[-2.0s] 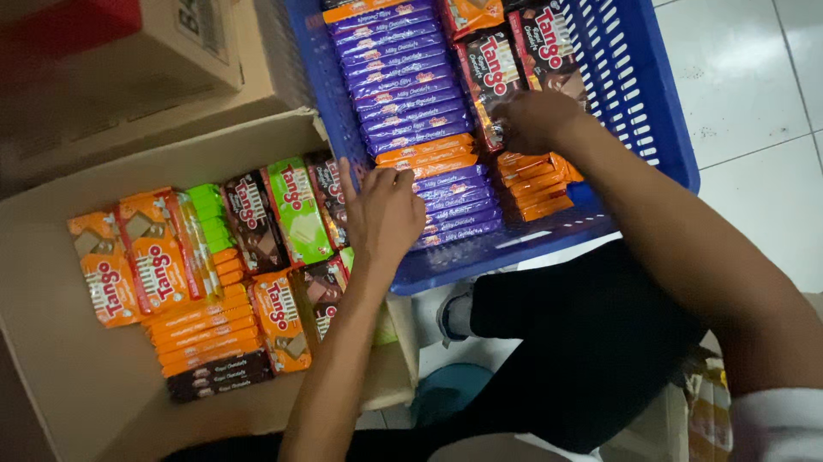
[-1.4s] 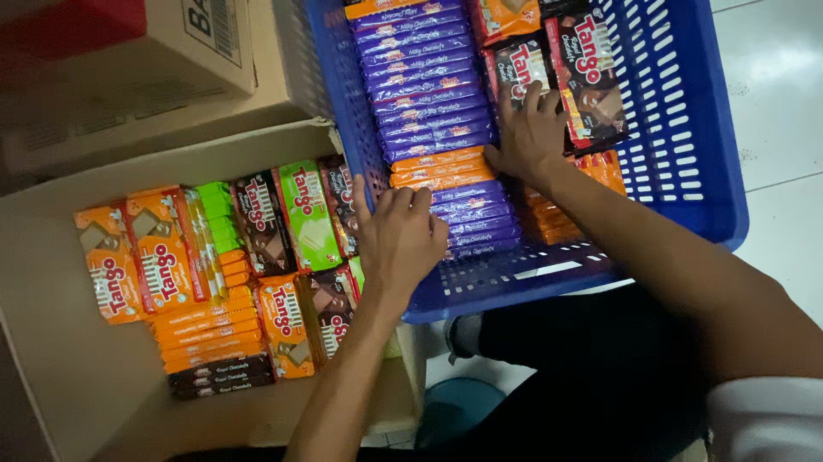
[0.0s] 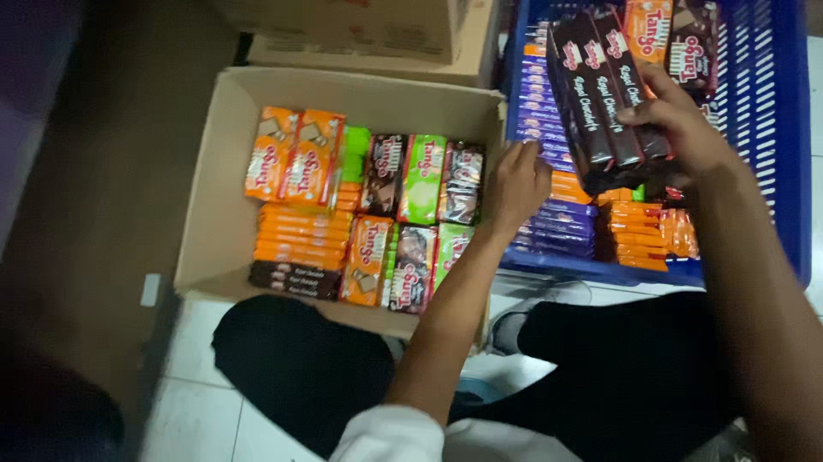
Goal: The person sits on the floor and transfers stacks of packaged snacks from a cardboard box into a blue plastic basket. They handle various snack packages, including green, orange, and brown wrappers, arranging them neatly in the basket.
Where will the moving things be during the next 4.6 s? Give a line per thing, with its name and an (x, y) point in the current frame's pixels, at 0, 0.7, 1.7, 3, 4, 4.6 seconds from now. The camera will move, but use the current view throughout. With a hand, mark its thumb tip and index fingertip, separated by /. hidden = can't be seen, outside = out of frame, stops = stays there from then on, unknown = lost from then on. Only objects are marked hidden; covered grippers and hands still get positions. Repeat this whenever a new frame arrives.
stack of brown Tango wafer packs: (604, 96) (396, 190) (288, 222) stops
stack of orange Tango wafer packs: (647, 28) (647, 28) (647, 28) (647, 28) (649, 37) (648, 45)
left hand: (537, 163)/(540, 155) (394, 187)/(368, 175) (286, 221)/(288, 231) (587, 174)/(586, 147) (579, 176)/(564, 151) (572, 171)/(561, 151)
right hand: (628, 123)/(617, 73) (453, 198)/(454, 126) (464, 193)/(453, 137) (676, 135)/(674, 118) (586, 92)/(632, 70) (621, 61)/(652, 53)

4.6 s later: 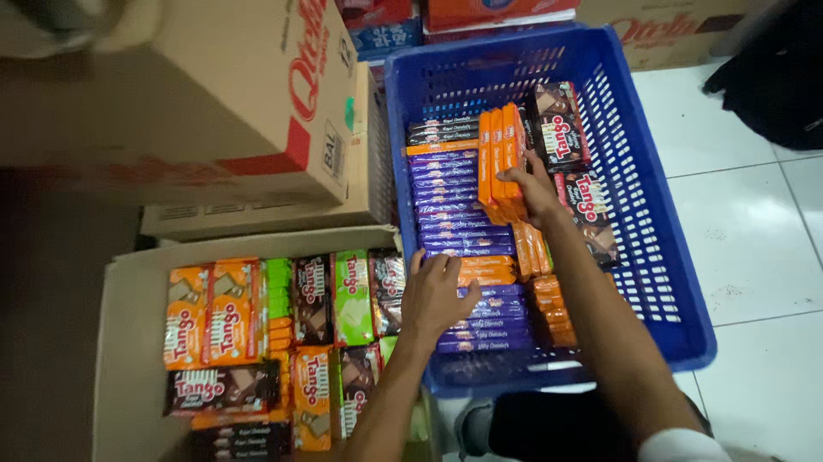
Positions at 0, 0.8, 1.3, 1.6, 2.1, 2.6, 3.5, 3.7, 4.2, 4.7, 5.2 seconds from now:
stack of orange Tango wafer packs: (503, 162) (260, 420) (191, 454) (208, 436) (200, 443) (203, 438) (215, 445) stops
stack of brown Tango wafer packs: (588, 216) (588, 216) (588, 216) (588, 216) (588, 216) (588, 216) (578, 209) (580, 206) (579, 207) (528, 227) (308, 358)
left hand: (474, 281)/(458, 265) (303, 385)/(240, 375) (197, 437)/(175, 459) (203, 441)/(179, 454) (290, 421)/(214, 402) (255, 412)/(235, 387) (516, 362)/(504, 333) (516, 359)/(500, 334) (518, 361)/(494, 350) (499, 360)/(484, 365) (317, 400)/(300, 354)
right hand: (488, 172)/(517, 148) (349, 444)/(312, 350) (351, 406)/(315, 340) (356, 402)/(314, 348) (354, 390)/(316, 338) (388, 379)/(360, 333) (560, 251)/(598, 214) (555, 258)/(587, 213) (549, 252)/(586, 202) (533, 273)/(536, 196) (378, 430)/(319, 343)

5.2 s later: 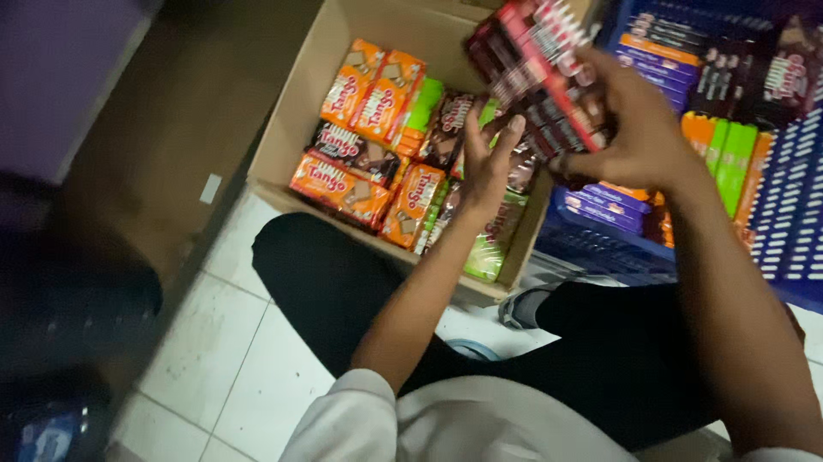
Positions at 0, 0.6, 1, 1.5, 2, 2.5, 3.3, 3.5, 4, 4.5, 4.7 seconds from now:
stack of brown Tango wafer packs: (540, 80) (450, 125) (449, 118) (464, 104) (471, 92) (470, 94) (465, 99) stops
stack of brown Tango wafer packs: (791, 64) (791, 64) (791, 64) (791, 64) (791, 64) (791, 64) (816, 69) (811, 68) (796, 61) (767, 38) (640, 89)
left hand: (520, 124)/(502, 102) (453, 129)/(422, 110) (449, 115)/(429, 102) (448, 112)/(453, 129) (504, 117)/(435, 102) (510, 127)/(457, 95) (635, 185)/(642, 159) (639, 186)/(640, 156) (637, 185)/(630, 157) (628, 139)/(628, 131) (566, 129)/(565, 119)
right hand: (561, 167)/(576, 53) (580, 130)/(586, 62) (595, 134)/(606, 83) (590, 138)/(595, 91) (593, 138)/(596, 93) (618, 133)/(627, 90) (745, 131)/(790, 110) (744, 106)/(811, 91) (754, 89)/(814, 68) (724, 118)/(811, 29) (620, 170)/(686, 81)

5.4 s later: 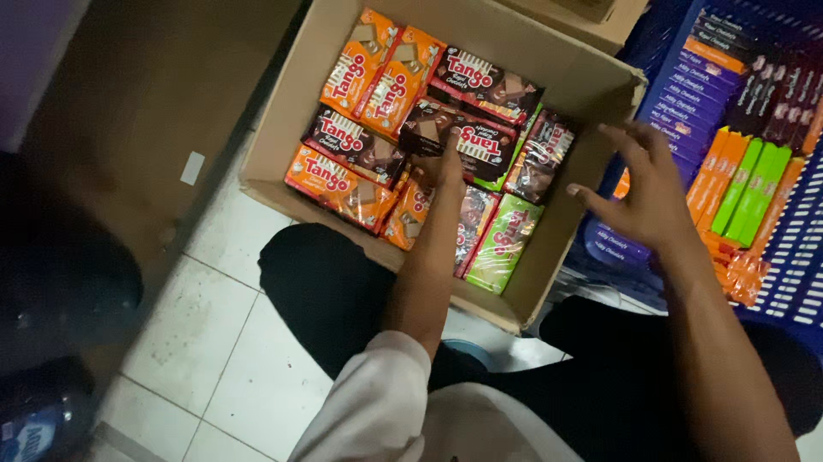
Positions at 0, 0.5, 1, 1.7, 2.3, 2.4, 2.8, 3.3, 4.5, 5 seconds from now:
stack of orange Tango wafer packs: (710, 254) (710, 254) (710, 254) (710, 254) (700, 253) (701, 253) (706, 254) outside (441, 209) (420, 186)
left hand: (455, 132)/(419, 150) (457, 137)/(423, 151) (461, 127)/(415, 128) (648, 220)/(651, 185) (652, 209)/(653, 178) (654, 209)/(654, 177) (662, 207)/(650, 178) (689, 244)/(716, 165) (461, 209)/(437, 177) (427, 211)/(444, 200)
right hand: (573, 190)/(599, 129) (576, 190)/(596, 139) (614, 181)/(630, 140) (738, 237)/(749, 215) (692, 244)/(684, 230) (692, 242)/(682, 229) (720, 248)/(712, 245) outside (593, 172)/(597, 154) (595, 179)/(603, 158)

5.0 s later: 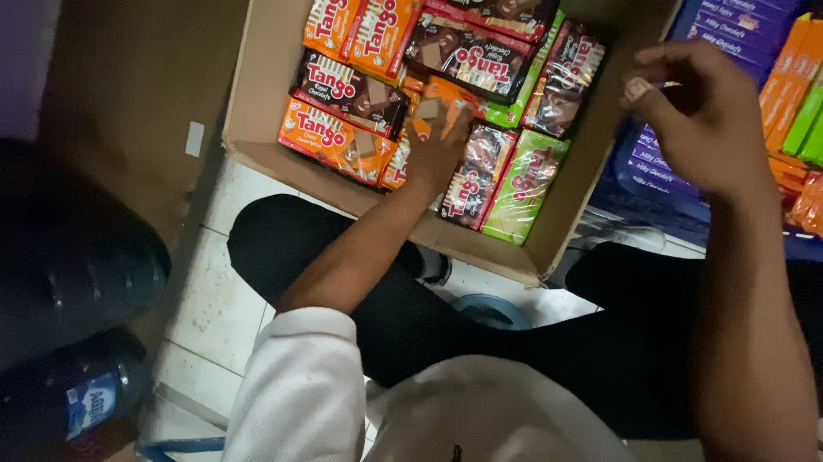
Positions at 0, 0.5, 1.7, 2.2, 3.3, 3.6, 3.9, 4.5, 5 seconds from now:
stack of orange Tango wafer packs: hidden hidden (764, 168) (750, 174) outside (543, 125) (485, 165) (475, 151) (461, 148)
left hand: (440, 158)/(457, 144) (409, 168)/(450, 130) (681, 182)/(690, 167) (677, 181)/(684, 165) (708, 220)/(748, 39) (539, 142)/(514, 67) (501, 165)/(478, 129) (486, 177)/(502, 137) (469, 178)/(492, 144)
right hand: (630, 89)/(641, 59) (634, 103)/(647, 74) (750, 210)/(756, 150) (741, 208)/(741, 163) outside unknown

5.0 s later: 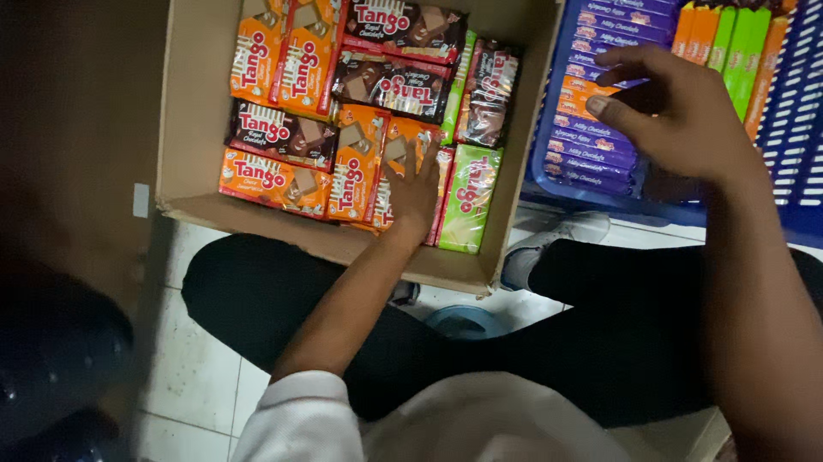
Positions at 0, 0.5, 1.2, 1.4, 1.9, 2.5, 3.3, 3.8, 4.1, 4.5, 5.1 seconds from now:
stack of orange Tango wafer packs: (735, 176) (735, 176) (740, 174) (730, 175) (738, 185) outside (426, 162) (475, 96) (485, 82) (485, 82) (477, 76)
left hand: (419, 196)/(434, 160) (493, 157)/(497, 135) (588, 140)/(583, 119) (581, 140)/(591, 112) (578, 139)/(579, 119) (581, 99)/(579, 90) (441, 142)/(391, 89) (478, 88)/(456, 50) (484, 74)/(467, 51) (495, 147)/(506, 111) (488, 132)/(497, 97)
right hand: (596, 109)/(601, 66) (744, 59)/(756, 21) (704, 155)/(731, 139) (708, 147)/(718, 146) (709, 166)/(732, 160) outside (554, 101)/(553, 74) (537, 98)/(539, 61) (537, 94)/(538, 60) (539, 105)/(536, 73) (551, 116)/(548, 79)

